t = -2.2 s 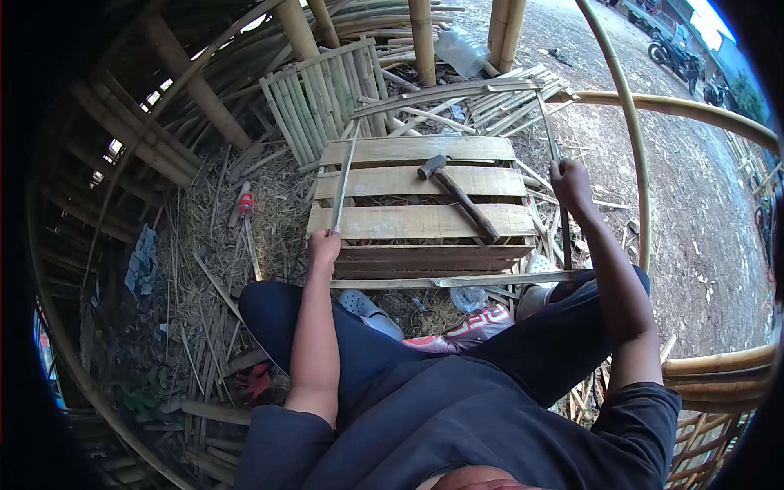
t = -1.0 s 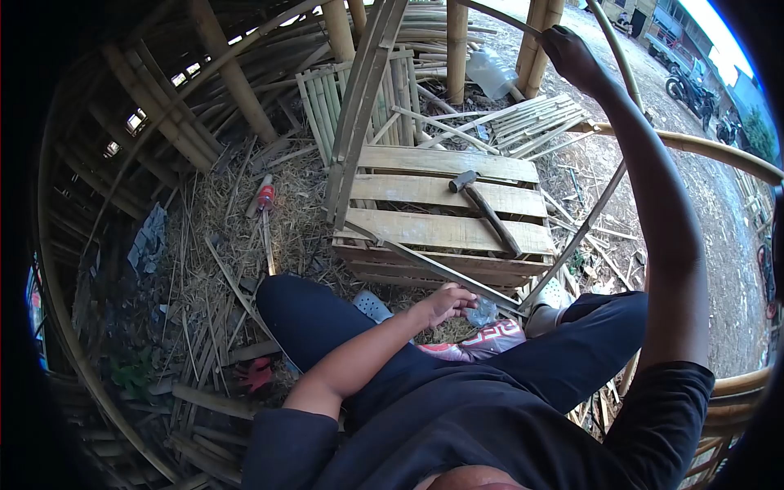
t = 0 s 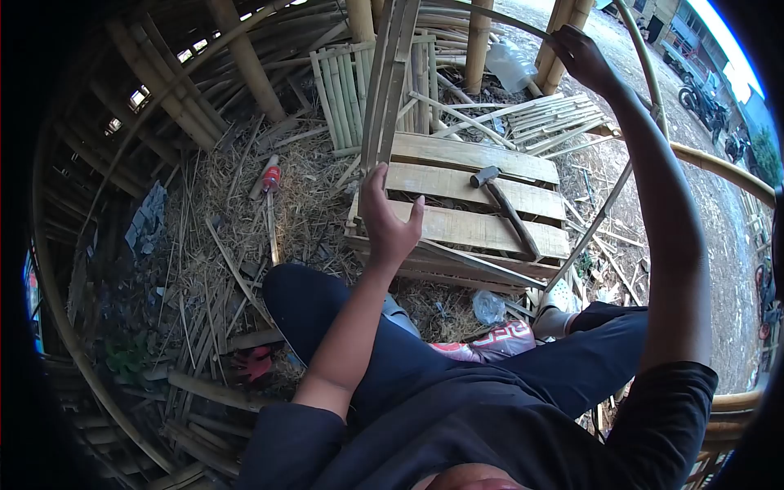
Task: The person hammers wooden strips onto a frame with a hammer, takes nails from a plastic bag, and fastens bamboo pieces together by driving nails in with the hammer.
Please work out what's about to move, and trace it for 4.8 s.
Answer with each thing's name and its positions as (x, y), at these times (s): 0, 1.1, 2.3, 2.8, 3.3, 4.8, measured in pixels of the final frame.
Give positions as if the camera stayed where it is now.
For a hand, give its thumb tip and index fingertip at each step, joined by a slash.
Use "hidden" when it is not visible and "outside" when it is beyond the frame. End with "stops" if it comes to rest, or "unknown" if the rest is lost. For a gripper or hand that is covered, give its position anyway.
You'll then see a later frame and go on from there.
bamboo strip frame: (387, 86) (385, 109) (350, 116) (373, 188) (398, 222) (416, 220)
hammer with wooden handle: (503, 206) (503, 206) (569, 188) (585, 204) (573, 229) (548, 235)
left hand: (417, 197)/(385, 165) (384, 206)/(379, 192) (392, 207)/(387, 190) (402, 208)/(403, 208) (436, 230)/(422, 227) (327, 178)/(320, 178)
right hand: (554, 50)/(547, 39) (538, 118)/(540, 119) (575, 203)/(587, 230) (595, 224)/(605, 248) (580, 244)/(592, 264) (545, 256)/(562, 263)

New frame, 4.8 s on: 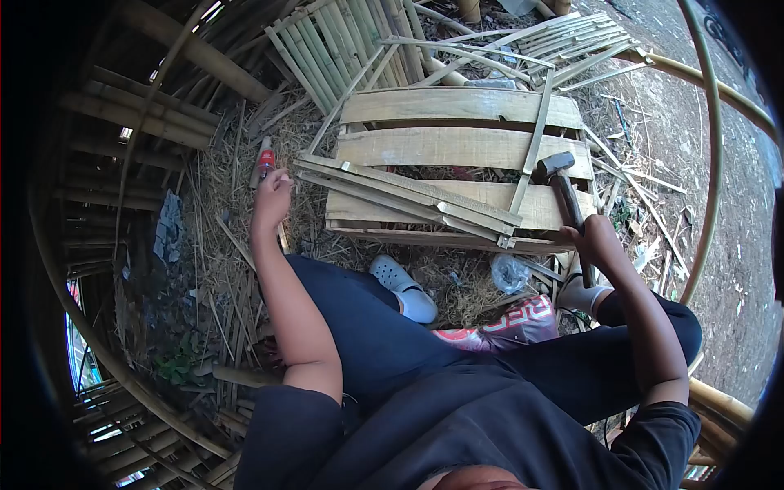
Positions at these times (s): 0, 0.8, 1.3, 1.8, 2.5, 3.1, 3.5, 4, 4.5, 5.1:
bamboo strip frame: (404, 196) (409, 197) (408, 198) (412, 201) (412, 204) (424, 204) (425, 210) (418, 218) (436, 212) (446, 212)
left hand: (289, 176)/(286, 174) (301, 166)/(303, 162) (292, 177)/(288, 164) (292, 182)/(295, 178) (294, 199)/(295, 197) (310, 224)/(306, 224) (309, 230)/(309, 233) (478, 207)/(482, 174) (504, 209)/(509, 176) (422, 209)/(425, 181)
right hand: (565, 232)/(587, 240) (535, 222)/(550, 234) (525, 229)/(532, 235) (522, 232)/(541, 237) (517, 236)/(533, 226) (536, 201)/(555, 197) (531, 210)/(538, 201) (531, 205)/(537, 199) (530, 197)/(538, 197) (547, 197)/(535, 187)

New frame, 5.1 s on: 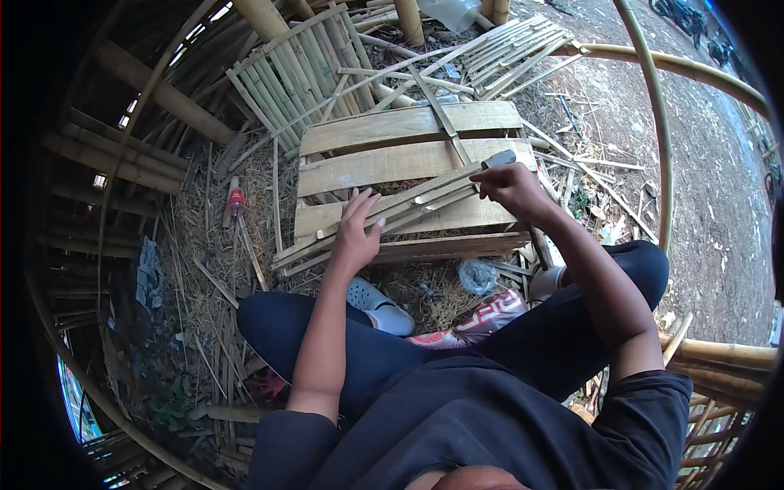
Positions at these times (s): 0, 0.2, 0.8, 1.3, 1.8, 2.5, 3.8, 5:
bamboo strip frame: (386, 211) (373, 203) (373, 203) (378, 205) (384, 204) (397, 212) (414, 212) (432, 212)
hammer with wooden handle: (516, 191) (516, 191) (516, 191) (515, 194) (516, 190) (539, 171) (543, 173) (550, 185)
left hand: (378, 221)/(377, 195) (423, 225)/(423, 205) (384, 209)/(383, 204) (267, 237)/(267, 237) (283, 240)/(286, 240) (277, 225)/(280, 228) (290, 213)/(293, 219) (306, 213)/(303, 214)
right hand: (488, 191)/(475, 184) (455, 216)/(457, 211) (492, 168)/(507, 164) (511, 166)/(525, 171) (502, 193)/(521, 190) (523, 158)/(535, 181) (520, 168)/(531, 177) (525, 177)/(539, 185)

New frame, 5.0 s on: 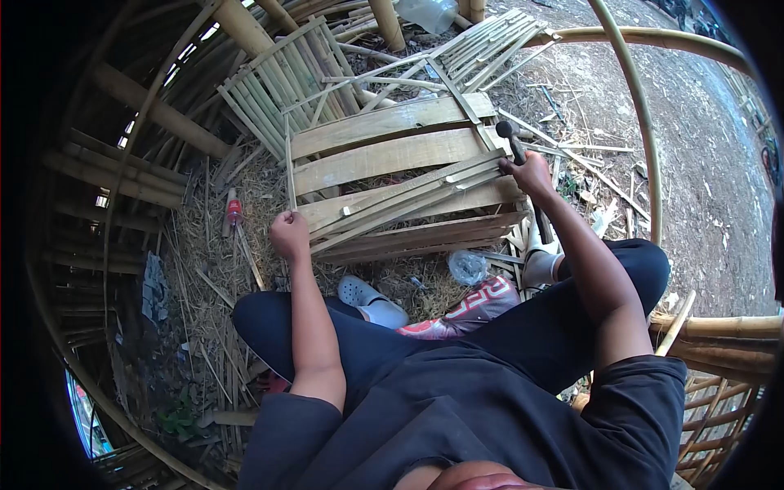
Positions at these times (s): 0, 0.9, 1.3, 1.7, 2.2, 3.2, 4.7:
hammer with wooden handle: (523, 165) (516, 156) (516, 158) (519, 157) (587, 130) (563, 145) (528, 137)
left hand: (293, 211)/(291, 213) (297, 214)/(297, 215) (298, 221)/(299, 224) (373, 180)/(370, 180) (496, 143)/(493, 141) (492, 141)/(489, 136) (495, 145)/(490, 142)
right hand: (497, 161)/(514, 168) (494, 152)/(517, 157) (494, 156)/(524, 164) (499, 156)/(521, 161) (572, 125)/(578, 139) (552, 149)/(562, 163) (514, 137)/(533, 161)

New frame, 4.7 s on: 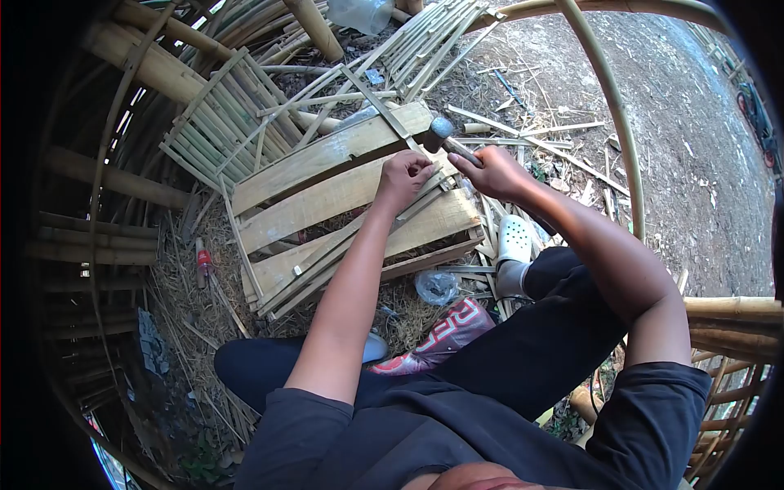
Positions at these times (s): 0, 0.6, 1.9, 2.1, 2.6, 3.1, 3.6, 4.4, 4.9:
hammer with wooden handle: (468, 157) (463, 159) (459, 163) (459, 166) (462, 154) (463, 167) (462, 156) (458, 171) (456, 167)

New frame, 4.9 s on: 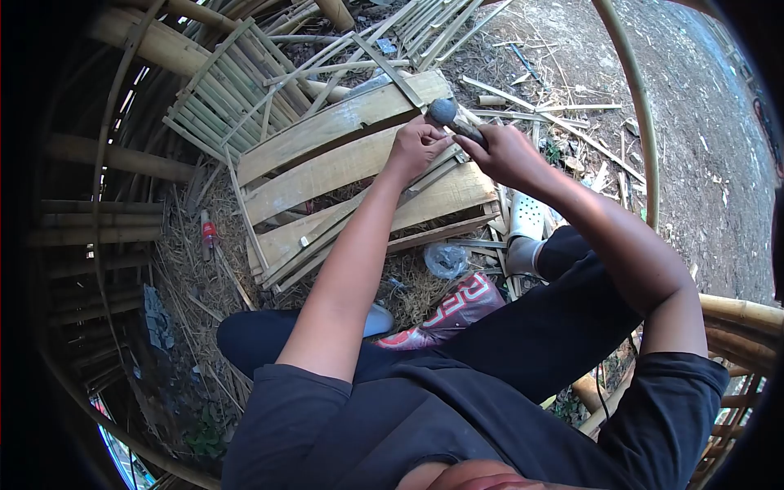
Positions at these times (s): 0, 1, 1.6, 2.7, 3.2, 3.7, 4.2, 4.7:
hammer with wooden handle: (473, 136) (476, 144) (495, 134) (477, 146) (480, 130) (480, 140) (482, 143) (492, 139)
left hand: (450, 141)/(445, 141) (453, 141)/(446, 141) (435, 136)/(436, 111) (413, 137)/(401, 106) (416, 143)/(428, 114) stops
right hand: (460, 142)/(484, 154) (467, 152)/(489, 163) (484, 138)/(506, 162) (466, 152)/(492, 165) (462, 135)/(485, 145) (466, 144)/(490, 169) (468, 149)/(495, 173) (469, 141)/(486, 156)

